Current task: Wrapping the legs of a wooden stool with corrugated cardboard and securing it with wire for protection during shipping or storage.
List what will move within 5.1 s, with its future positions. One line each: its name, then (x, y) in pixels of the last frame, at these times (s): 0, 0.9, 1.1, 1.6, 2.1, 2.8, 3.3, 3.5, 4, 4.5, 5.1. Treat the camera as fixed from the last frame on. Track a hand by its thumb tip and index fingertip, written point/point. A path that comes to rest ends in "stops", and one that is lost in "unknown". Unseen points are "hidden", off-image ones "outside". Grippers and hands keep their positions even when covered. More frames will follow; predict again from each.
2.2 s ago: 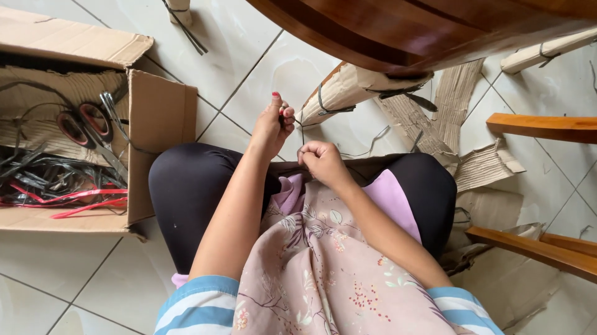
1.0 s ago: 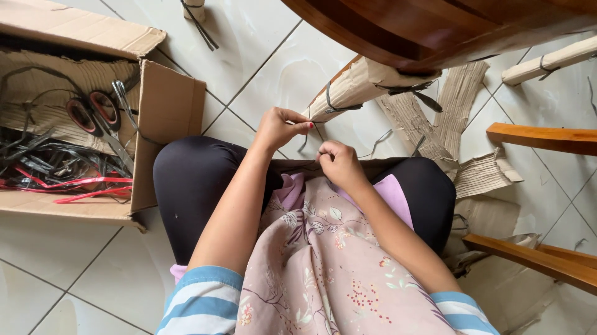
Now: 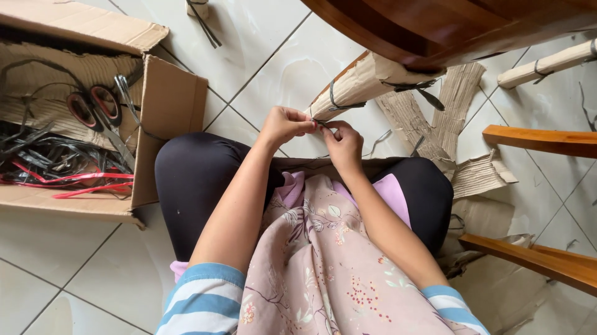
short black tie strip: (318, 122) (315, 124) (313, 125) (312, 125) (309, 126) (305, 127) (310, 122) (311, 123) (310, 120) (308, 120) (312, 124)
left hand: (313, 127)/(310, 122) (311, 127)/(308, 120) (311, 127)/(309, 120) (306, 125)/(305, 122) (306, 127)/(306, 123) (305, 123)/(302, 132) (306, 126)/(304, 118) (303, 128)/(311, 123) (301, 125)/(304, 120) (297, 109)/(298, 107) (295, 107)/(298, 100)
right hand: (326, 131)/(327, 129) (297, 149)/(299, 151) (318, 127)/(329, 122) (324, 127)/(322, 124) (306, 128)/(307, 129) (312, 128)/(312, 125) (313, 127)/(324, 123) (313, 128)/(326, 123) (311, 128)/(319, 125) (312, 142)/(307, 141) (325, 156)/(321, 157)

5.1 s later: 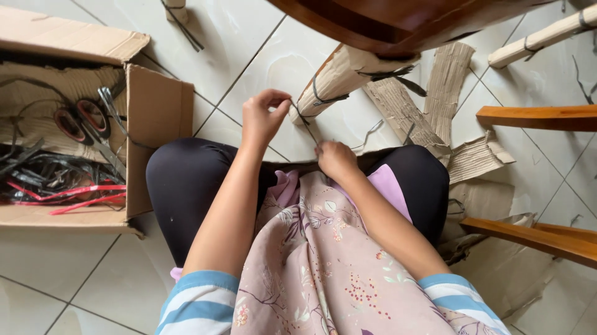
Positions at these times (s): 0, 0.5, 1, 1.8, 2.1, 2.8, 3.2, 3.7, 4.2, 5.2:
round wooden stool: (396, 23) (396, 23) (396, 23) (396, 23) (396, 23) (396, 23) (396, 23) (396, 23) (396, 23) outside
short black tie strip: (303, 120) (316, 114) (316, 114) (316, 114) (316, 114) (316, 114) (316, 114) (316, 114) (316, 114) hidden
long black tie strip: (409, 133) (409, 133) (409, 133) (409, 133) (409, 133) (409, 133) (382, 144) (432, 177) (450, 180) (545, 88)
left hand: (286, 104)/(289, 98) (310, 156)/(316, 148) (351, 164)/(365, 158) (361, 172)/(376, 158) (362, 164)/(379, 152) (367, 143)/(362, 127) (352, 146)/(351, 160) (350, 176)/(345, 193) (392, 189)/(393, 189) (381, 145)/(379, 76)
right hand: (321, 152)/(318, 153) (331, 186)/(331, 165) (360, 187)/(357, 180) (376, 176)/(371, 174) (376, 183)/(372, 182) (368, 176)/(364, 176) (370, 174)/(366, 174) (369, 179)/(387, 150) (432, 153)/(408, 144) (463, 28)/(449, 15)

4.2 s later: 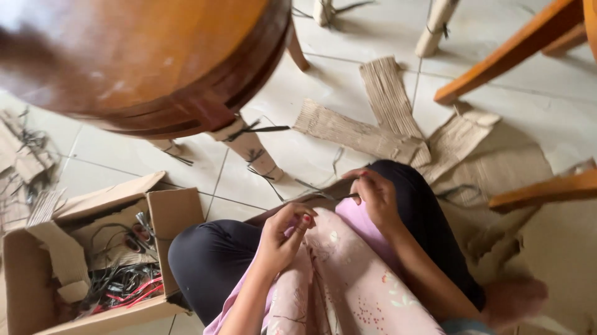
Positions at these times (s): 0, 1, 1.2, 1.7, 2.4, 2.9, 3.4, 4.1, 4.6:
round wooden stool: (149, 61) (180, 37) (183, 41) (205, 61) (190, 70) (193, 99) (204, 74) (210, 67) (204, 73)
long black tie strip: (326, 195) (348, 111) (351, 121) (357, 183) (371, 170) hidden hidden (283, 181) (311, 172)
left hand: (310, 216)/(316, 216) (274, 191)/(228, 161) (274, 192)/(229, 164) (274, 211)/(202, 185) (285, 208)/(270, 202) (314, 196)/(289, 184) (284, 185)/(249, 177) (213, 153)/(155, 134) (293, 188)/(264, 170)
right hand: (362, 176)/(343, 178) (323, 96)/(308, 96) (327, 102)/(315, 104) (326, 145)/(313, 140) (347, 131)/(337, 133) (332, 101)/(343, 90) (324, 122)/(337, 106) (303, 153)/(321, 145) (311, 168)/(317, 172)

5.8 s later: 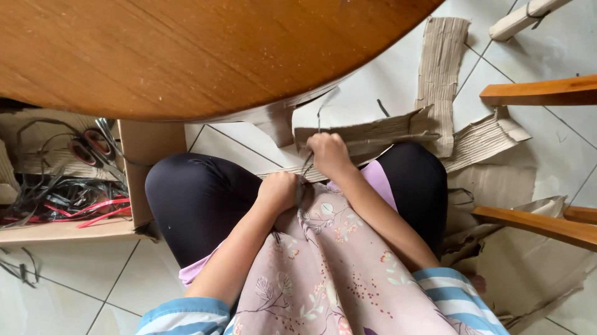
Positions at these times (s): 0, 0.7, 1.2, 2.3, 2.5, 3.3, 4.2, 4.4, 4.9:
long black tie strip: (306, 172) (351, 129) (358, 151) (343, 96) (352, 100) (249, 93) (215, 145) (207, 145) (245, 143)
corrugated cardboard strip: (364, 133) (296, 156) (283, 133) (285, 125) (285, 125) (285, 125) (255, 138) (245, 139) (253, 129)
left hand: (292, 188)/(293, 186) (294, 176)/(261, 126) (278, 155)/(242, 124) (264, 162)/(256, 151) (262, 161)/(256, 149) (242, 116)/(220, 85) (210, 145)/(233, 140) (200, 149)/(221, 143) (254, 154)/(261, 164)
right hand: (317, 150)/(309, 148) (312, 138)/(313, 139) (315, 112)/(329, 104) (351, 101)/(338, 86) (374, 119)/(358, 82) (341, 81)/(324, 79) (265, 121)/(301, 123) (250, 115)/(290, 128) (265, 114)/(291, 138)

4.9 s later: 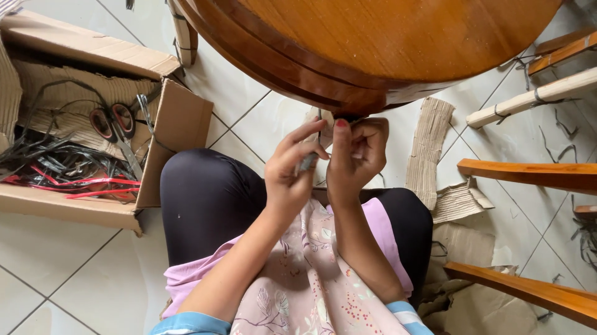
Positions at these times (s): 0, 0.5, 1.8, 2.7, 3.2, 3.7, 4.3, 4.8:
long black tie strip: (315, 140) (360, 139) (292, 118) (370, 107) (411, 102) (318, 130) (285, 106) (268, 114)
corrugated cardboard strip: (324, 130) (339, 139) (339, 139) (339, 139) (339, 139) (323, 139) (281, 109) (268, 110)
left hand: (320, 150)/(329, 157) (347, 137)/(348, 133) (292, 107)/(303, 121) (281, 98)/(288, 108) (284, 99)/(293, 100) (270, 112)/(278, 118) (250, 114)/(268, 118) (276, 137)/(278, 129)
right hand: (339, 121)/(349, 146) (350, 168)/(354, 175) (367, 121)/(376, 101) (354, 117)/(367, 90) (392, 112)/(392, 119) (313, 131)/(343, 139) (279, 107)/(304, 122) (260, 133)/(271, 113)

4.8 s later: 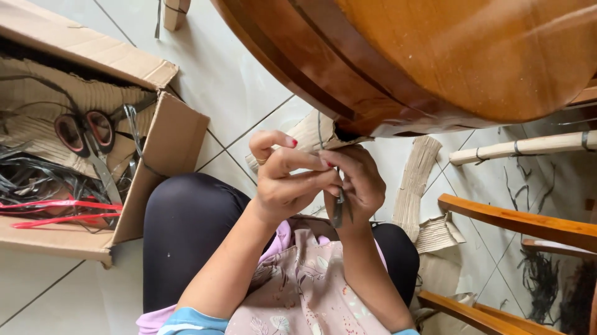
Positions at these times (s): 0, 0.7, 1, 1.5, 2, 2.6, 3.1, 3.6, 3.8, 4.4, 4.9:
long black tie strip: (328, 158) (340, 159) (349, 155) (344, 156) (343, 161) (335, 165) (326, 153) (319, 145) (318, 144) (315, 154) (307, 141)
left hand: (340, 190)/(337, 178) (335, 160)/(338, 157) (337, 151)/(342, 154) (342, 153)/(354, 153) (346, 155)/(353, 161) (341, 151)/(348, 161) (330, 152)/(337, 151) (315, 155)/(289, 132) (313, 153)/(318, 160) (295, 158)/(301, 164) (300, 134)/(308, 140)
right hand: (320, 183)/(325, 154) (342, 168)/(337, 165) (377, 173)/(369, 157) (349, 177)/(324, 177) (349, 182)/(368, 164) (336, 172)/(348, 149) (342, 154)/(335, 162) (337, 157)/(330, 163) (336, 160)/(326, 169) (328, 161)/(327, 156) (290, 179)/(294, 185)

